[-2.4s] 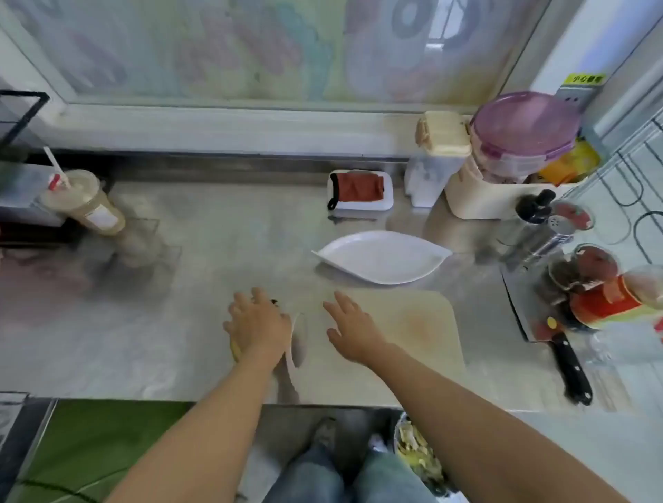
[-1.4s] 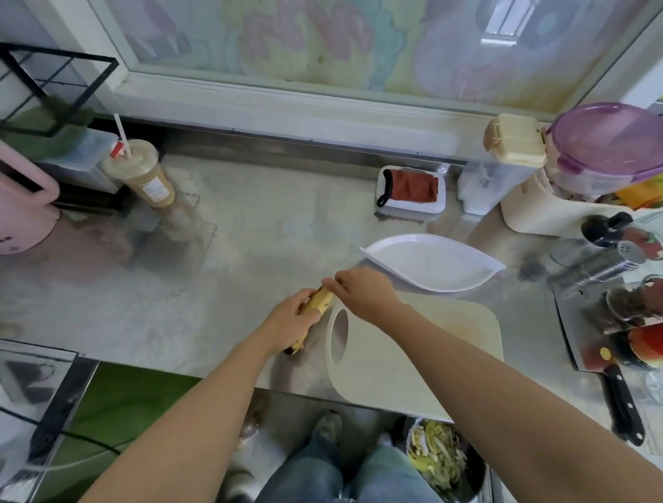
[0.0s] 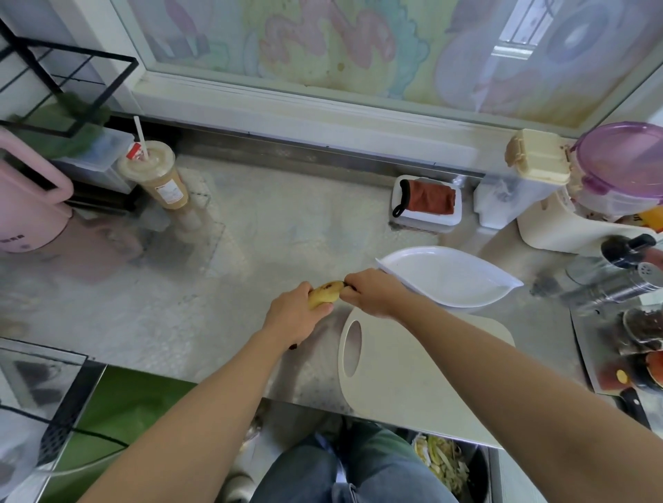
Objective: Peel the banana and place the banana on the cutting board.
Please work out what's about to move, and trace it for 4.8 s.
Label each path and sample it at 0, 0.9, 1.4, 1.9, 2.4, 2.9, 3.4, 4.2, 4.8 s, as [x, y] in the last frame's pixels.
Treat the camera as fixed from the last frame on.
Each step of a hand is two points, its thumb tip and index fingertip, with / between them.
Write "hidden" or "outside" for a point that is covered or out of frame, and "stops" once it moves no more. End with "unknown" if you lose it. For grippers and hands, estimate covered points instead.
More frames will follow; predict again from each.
banana: [321, 297] [299, 284] [314, 286] [318, 290] [309, 301] [287, 281] [293, 279] [299, 277] [315, 251]
banana peel: hidden hidden hidden hidden [350, 263] [292, 250] [295, 250] [292, 255] [312, 267]
left hand: [330, 300]/[312, 302] [304, 270]/[292, 286] [318, 275]/[303, 289] [307, 271]/[322, 296] [306, 286]/[314, 304] [273, 271]/[294, 283] [278, 269]/[296, 280] [293, 266]/[306, 280] [316, 264]/[325, 269]
right hand: [345, 286]/[360, 298] [319, 308]/[325, 326] [329, 320]/[347, 327] [338, 288]/[343, 298] [384, 251]/[369, 258] [306, 300]/[310, 322] [319, 309]/[318, 321] [329, 300]/[329, 314] [333, 257]/[345, 270]

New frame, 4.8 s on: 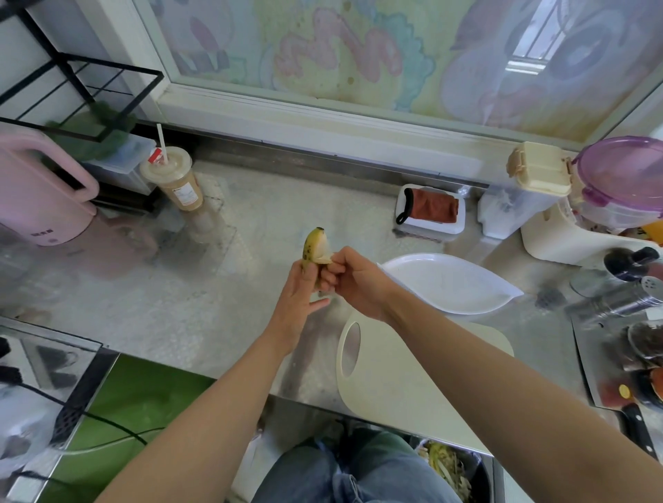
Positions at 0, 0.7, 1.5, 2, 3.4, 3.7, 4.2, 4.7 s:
banana: [316, 251] [282, 263] [313, 285] [321, 295] [295, 271] [275, 279] [290, 273] [300, 274]
banana peel: [314, 268] [335, 284] [328, 332] [319, 344] [322, 290] [321, 291] [324, 303] [327, 301]
left hand: [316, 263]/[325, 269] [265, 248]/[271, 246] [305, 255]/[325, 284] [318, 266]/[331, 300] [307, 254]/[317, 266] [269, 258]/[276, 266] [293, 254]/[286, 259] [305, 255]/[296, 263]
right hand: [333, 257]/[343, 270] [370, 291]/[370, 304] [332, 252]/[322, 252] [347, 261]/[337, 261] [352, 258]/[341, 263] [363, 265]/[353, 275] [314, 298]/[316, 307] [325, 298]/[326, 309]

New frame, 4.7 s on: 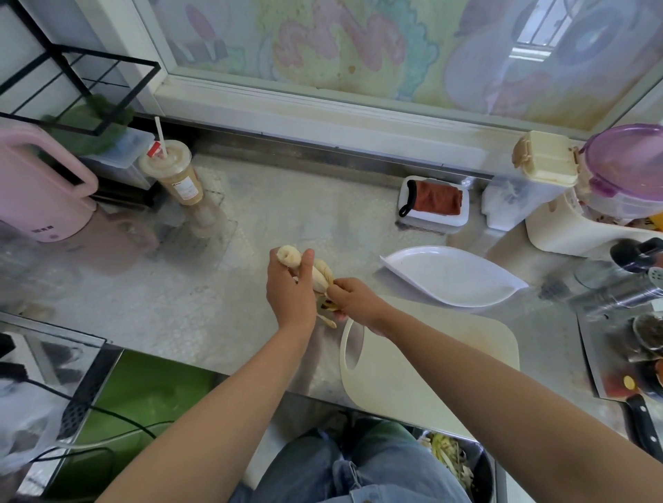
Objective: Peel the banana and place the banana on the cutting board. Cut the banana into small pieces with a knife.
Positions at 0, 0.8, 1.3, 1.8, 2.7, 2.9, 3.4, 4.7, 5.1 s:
banana: [302, 269] [275, 274] [270, 292] [365, 300] [454, 365] [470, 367] [470, 367] [432, 347] [424, 349]
banana peel: [330, 296] [338, 286] [314, 280] stops
cleaver with black handle: [621, 378] [621, 378] [621, 378] [621, 378] [621, 378] [622, 381] [603, 364] [457, 359] [446, 355]
left hand: [308, 249]/[298, 258] [269, 252]/[275, 261] [270, 262]/[266, 275] [373, 313]/[360, 297] [446, 370]/[446, 354] [464, 372]/[461, 357] [459, 382]/[447, 360] [424, 358]/[413, 354] [422, 360]/[411, 349]
right hand: [329, 293]/[329, 304] [347, 278]/[343, 291] [326, 295]/[332, 294] [367, 294]/[366, 290] [563, 384]/[568, 372] [614, 422]/[646, 410] [596, 394]/[601, 394] [484, 385]/[488, 388] [469, 383]/[475, 386]

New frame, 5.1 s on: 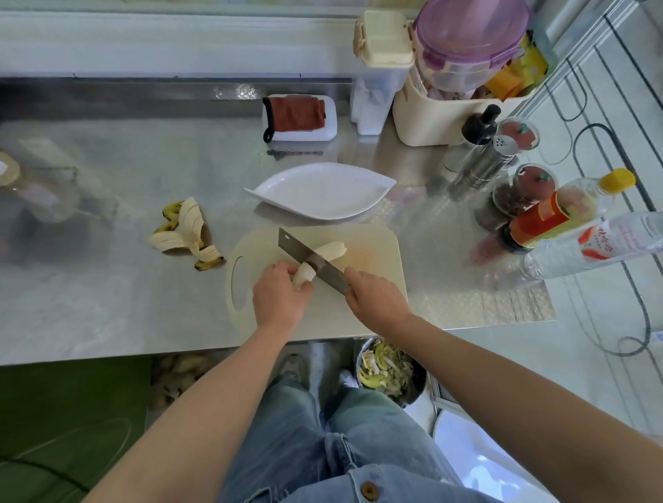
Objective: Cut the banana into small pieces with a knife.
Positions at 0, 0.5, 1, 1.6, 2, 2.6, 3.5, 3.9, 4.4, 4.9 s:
cleaver with black handle: [323, 268] [385, 240] [388, 261] [369, 264] [366, 266] [361, 269] [344, 261] [373, 254] [347, 269] [350, 274]
peeled banana half: [329, 251] [326, 254] [339, 260] [345, 276] [343, 277] [341, 278] [339, 276] [341, 273] [335, 277] [332, 276]
left hand: [308, 280]/[297, 273] [318, 261]/[306, 246] [340, 258]/[335, 276] [347, 269]/[345, 280] [347, 271]/[341, 278] [343, 272]/[341, 277] [345, 272]/[344, 279] [347, 267]/[340, 282] [338, 272]/[330, 277] [338, 273]/[328, 275]
right hand: [349, 286]/[354, 287] [401, 269]/[402, 277] [409, 285]/[421, 294] [382, 281]/[394, 287] [381, 283]/[390, 288] [377, 287]/[387, 292] [363, 284]/[368, 288] [380, 269]/[391, 280] [366, 290]/[370, 292] [347, 287]/[358, 279]

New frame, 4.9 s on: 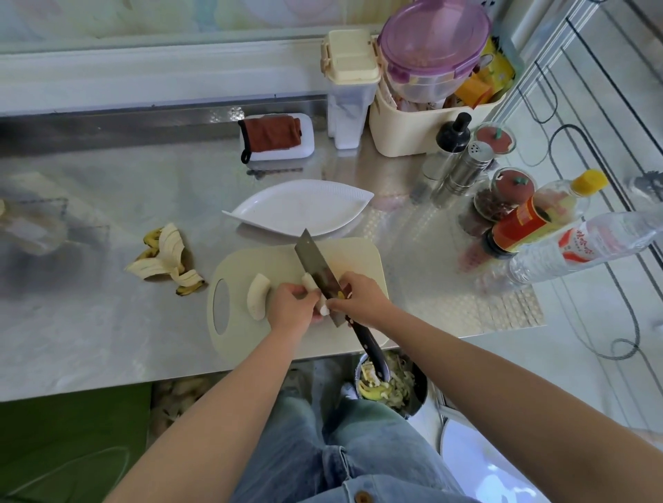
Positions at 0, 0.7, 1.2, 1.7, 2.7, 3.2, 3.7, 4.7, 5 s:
cleaver with black handle: [331, 290] [381, 279] [385, 282] [363, 277] [325, 288] [339, 285] [347, 296] [344, 294] [342, 296]
peeled banana half: [315, 294] [323, 286] [327, 294] [286, 253] [258, 270] [242, 270] [237, 280] stops
peeled banana half: [258, 296] [258, 296] [258, 296] [258, 296] [258, 296] [258, 296] [289, 299] [319, 304] [318, 306]
left hand: [319, 290]/[311, 292] [317, 284]/[303, 274] [310, 294]/[325, 278] [288, 265]/[280, 257] [268, 275]/[261, 282] [267, 289]/[244, 270] [303, 297]/[291, 294] [317, 290]/[307, 295] [317, 289]/[308, 294]
right hand: [328, 304]/[339, 296] [380, 281]/[372, 271] [383, 288]/[375, 280] [362, 284]/[357, 276] [336, 296]/[332, 298] [346, 297]/[346, 301] [354, 309]/[350, 310] [355, 300]/[366, 307] [355, 301]/[363, 306]

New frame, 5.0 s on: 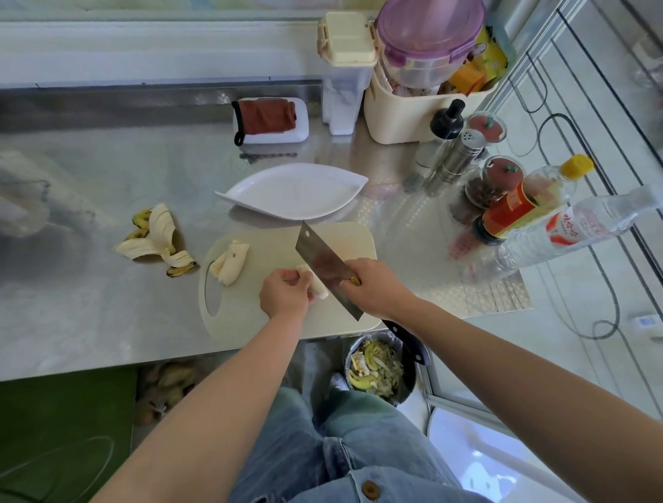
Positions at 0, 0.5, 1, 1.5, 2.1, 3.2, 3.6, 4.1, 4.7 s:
cleaver with black handle: [337, 275] [329, 277] [309, 261] [335, 250] [367, 264] [363, 263] [369, 269] [351, 270] [349, 266]
peeled banana half: [314, 283] [313, 283] [308, 280] [313, 280] [322, 280] [318, 279] [320, 271] [328, 280] [331, 281]
left hand: [310, 272]/[302, 276] [310, 272]/[304, 275] [309, 275]/[304, 278] [312, 270]/[303, 277] [315, 259]/[312, 257] [303, 281]/[301, 262] [329, 278]/[304, 252] [326, 287]/[322, 276] [328, 283]/[325, 278]
right hand: [349, 281]/[358, 284] [335, 280]/[345, 292] [323, 287]/[326, 287] [344, 260]/[352, 270] [368, 264]/[369, 275] [363, 262]/[358, 263] [380, 280]/[389, 289] [362, 289]/[370, 296] [357, 279]/[363, 275]

